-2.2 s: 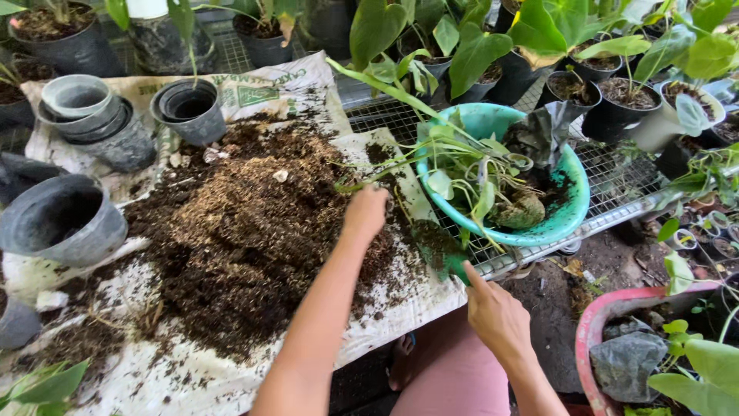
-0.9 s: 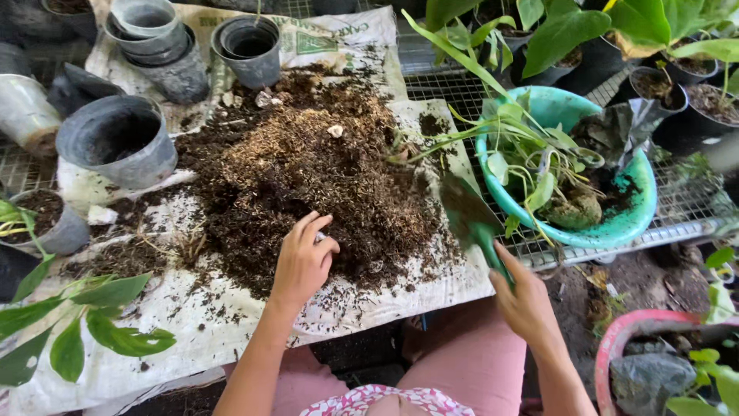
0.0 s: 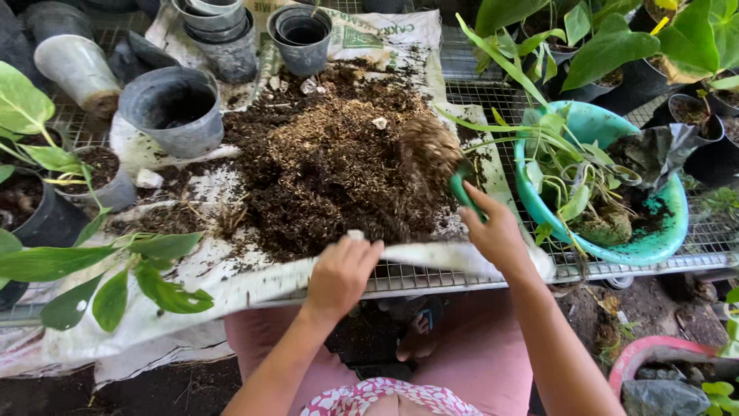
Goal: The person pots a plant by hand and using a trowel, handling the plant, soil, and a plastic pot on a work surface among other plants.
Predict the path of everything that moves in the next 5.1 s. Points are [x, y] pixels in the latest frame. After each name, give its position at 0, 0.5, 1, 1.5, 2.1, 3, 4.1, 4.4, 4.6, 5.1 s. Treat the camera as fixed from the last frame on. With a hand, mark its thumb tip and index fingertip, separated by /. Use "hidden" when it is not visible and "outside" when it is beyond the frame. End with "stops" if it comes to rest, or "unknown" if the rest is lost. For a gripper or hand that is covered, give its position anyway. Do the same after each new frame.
green hand trowel: [453, 176] [452, 190] [371, 215] [395, 182] [379, 188] [395, 205] [409, 151] [374, 175] [419, 179] [417, 174]
white woven sack: [323, 268] [327, 279] [330, 290] stops
left hand: [378, 250]/[373, 251] [381, 279]/[376, 283] [380, 307]/[384, 303] [383, 310]/[381, 304] [336, 165]/[342, 137] [349, 162]/[345, 140] [337, 200]/[334, 181] [312, 186]/[307, 178] [200, 160]/[221, 144] [160, 117]/[144, 134]
right hand: [456, 217]/[458, 184] [492, 220]/[478, 192] [415, 230]/[399, 217] [437, 202]/[420, 182] [403, 215]/[387, 192] [435, 245]/[416, 216] [438, 186]/[421, 159] [411, 218]/[390, 188] [448, 220]/[442, 190] [446, 219]/[439, 193]

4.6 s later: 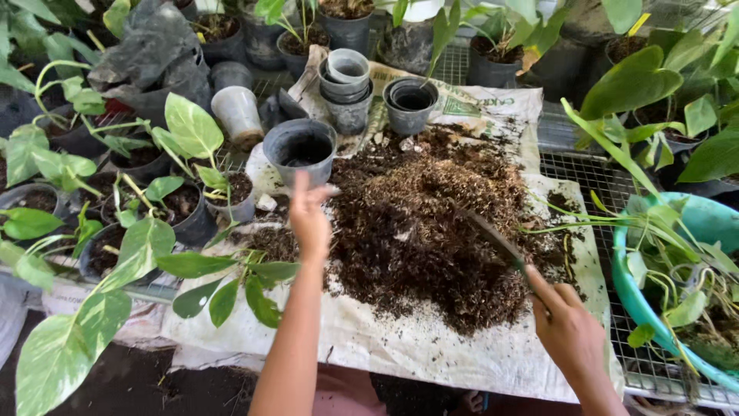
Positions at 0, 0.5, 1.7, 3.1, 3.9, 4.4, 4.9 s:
green hand trowel: [506, 250] [505, 243] [536, 272] [574, 302] stops
long-leaved plant with root ball: [652, 206] [652, 206] [652, 206] [652, 206] [656, 219] outside outside
pile of potting soil: [427, 231] [429, 226] [453, 228] stops
left hand: [316, 200]/[335, 190] [290, 159]/[273, 169] [433, 265]/[408, 222] [407, 302]/[402, 279] [394, 303]/[385, 283] [392, 308]/[384, 286] [437, 312]/[433, 288]
right hand: [533, 298]/[531, 266] [530, 297]/[527, 268] [570, 324]/[556, 294] outside [725, 246]/[700, 216] outside outside

